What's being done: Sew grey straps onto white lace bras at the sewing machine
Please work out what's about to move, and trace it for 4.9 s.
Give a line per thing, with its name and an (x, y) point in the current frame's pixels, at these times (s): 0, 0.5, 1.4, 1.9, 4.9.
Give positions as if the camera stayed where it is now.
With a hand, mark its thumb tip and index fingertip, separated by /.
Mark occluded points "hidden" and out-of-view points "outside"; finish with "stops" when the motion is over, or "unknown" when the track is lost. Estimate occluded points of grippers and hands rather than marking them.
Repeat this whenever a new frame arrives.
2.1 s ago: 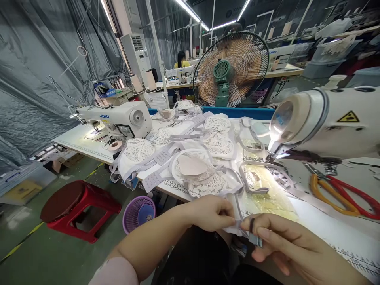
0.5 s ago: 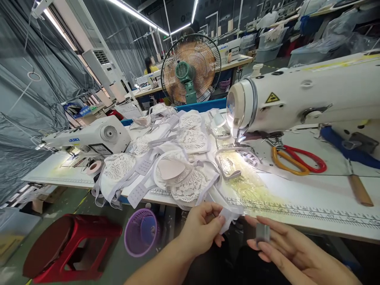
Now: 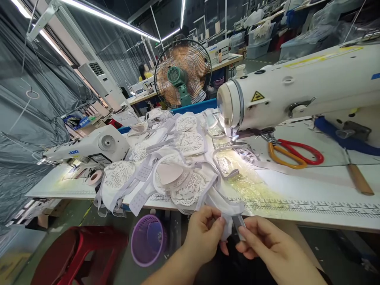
small grey metal blade: (239, 226) (239, 227) (235, 226) (236, 226) (302, 195)
right hand: (236, 223)/(238, 234) (236, 224)/(239, 237) (235, 222)/(241, 242) (238, 223)/(243, 243) (291, 198)/(290, 198)

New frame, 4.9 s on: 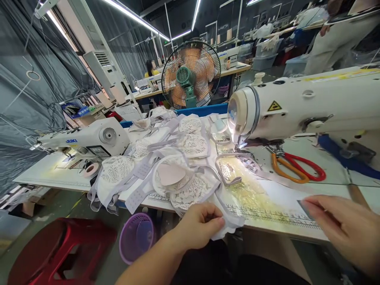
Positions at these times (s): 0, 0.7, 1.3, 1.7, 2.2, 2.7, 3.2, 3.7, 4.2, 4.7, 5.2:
left hand: (231, 222)/(223, 226) (224, 225)/(225, 225) (227, 233)/(231, 224) (223, 228)/(228, 229) (222, 226)/(222, 220) (237, 233)/(231, 222) (230, 223)/(221, 196) (229, 219)/(232, 206) (229, 217)/(233, 208) (229, 216)/(232, 208) (234, 211)/(239, 200)
right hand: (294, 211)/(292, 211) (230, 228)/(231, 236) (229, 228)/(236, 243) (231, 230)/(239, 239) (238, 226)/(230, 228) (248, 237)/(233, 225) (241, 223)/(246, 235) (241, 224)/(245, 234) (253, 228)/(251, 229) (260, 226)/(267, 239) (303, 212)/(302, 211)

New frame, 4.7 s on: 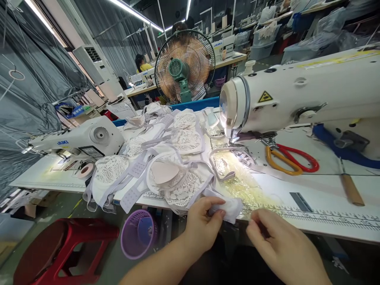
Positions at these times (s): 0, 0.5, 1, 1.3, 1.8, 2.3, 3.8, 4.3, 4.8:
small grey metal blade: (301, 202) (301, 202) (292, 199) (281, 198) (250, 203) (252, 204) (258, 200) (250, 202) (253, 204)
left hand: (221, 212)/(225, 204) (227, 206)/(232, 195) (234, 210)/(239, 203) (228, 213)/(244, 208) (231, 219)/(245, 211) (237, 219)/(246, 211) (239, 220)/(248, 210) stops
right hand: (251, 221)/(258, 233) (294, 205)/(294, 203) (297, 201)/(305, 208) (285, 202)/(279, 201) (257, 208)/(246, 205) (259, 209)/(249, 212) (264, 206)/(254, 205) (256, 208)/(245, 207) (258, 209)/(249, 214)

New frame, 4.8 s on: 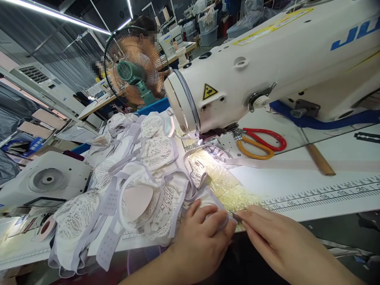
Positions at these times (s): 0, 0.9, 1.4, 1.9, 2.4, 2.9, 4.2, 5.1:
small grey metal blade: (237, 218) (237, 217) (233, 217) (229, 221) (226, 220) (220, 222) (226, 227) (224, 224)
left hand: (229, 239)/(237, 224) (229, 238)/(236, 224) (219, 245)/(235, 233) (218, 244)/(228, 237) (218, 238)/(220, 233) (220, 236)/(223, 237) (218, 235)/(226, 238) (215, 231)/(222, 235)
right hand: (244, 222)/(238, 228) (243, 218)/(237, 227) (241, 218)/(231, 220) (235, 217)/(236, 226) (229, 218)/(229, 226) (223, 218)/(229, 229) (230, 224)/(242, 235) (232, 221)/(246, 236)

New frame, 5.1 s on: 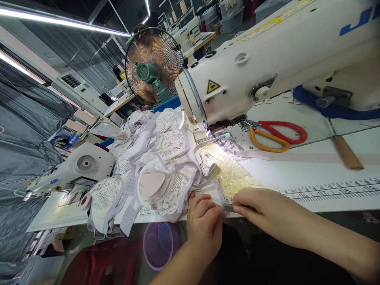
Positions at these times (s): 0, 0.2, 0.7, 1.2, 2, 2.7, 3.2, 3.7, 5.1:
small grey metal blade: (229, 207) (228, 208) (228, 209) (234, 224) (241, 219) (247, 214) (252, 209) hidden (247, 193)
left hand: (219, 212)/(226, 216) (218, 212)/(226, 215) (217, 213)/(227, 216) (218, 208)/(225, 214) (216, 217)/(219, 219) (216, 211)/(218, 215) (217, 212)/(220, 216) (218, 213)/(219, 217) (215, 212)/(216, 219)
right hand: (237, 205)/(249, 218) (235, 204)/(249, 214) (236, 205)/(246, 217) (246, 221)/(257, 237) (221, 205)/(227, 216) (229, 209)/(234, 220) (236, 206)/(239, 213) (236, 212)/(242, 223) (239, 203)/(239, 209)

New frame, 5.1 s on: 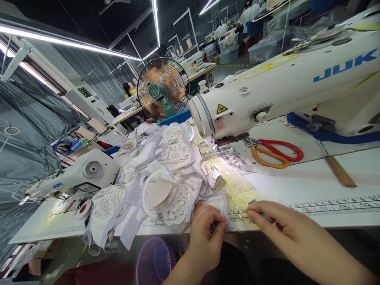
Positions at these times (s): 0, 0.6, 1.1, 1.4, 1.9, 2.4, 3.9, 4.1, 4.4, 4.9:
small grey metal blade: (254, 204) (263, 222) hidden hidden hidden hidden hidden (292, 280) (253, 252) (241, 258)
left hand: (223, 223)/(225, 230) (225, 226)/(227, 231) (225, 225)/(227, 231) (225, 226)/(225, 232) (222, 225)/(222, 230) (223, 226)/(222, 231) outside (250, 263)/(248, 251) (249, 262)/(252, 273) (248, 275)/(250, 283)
right hand: (247, 213)/(248, 221) (249, 219)/(259, 230) unknown

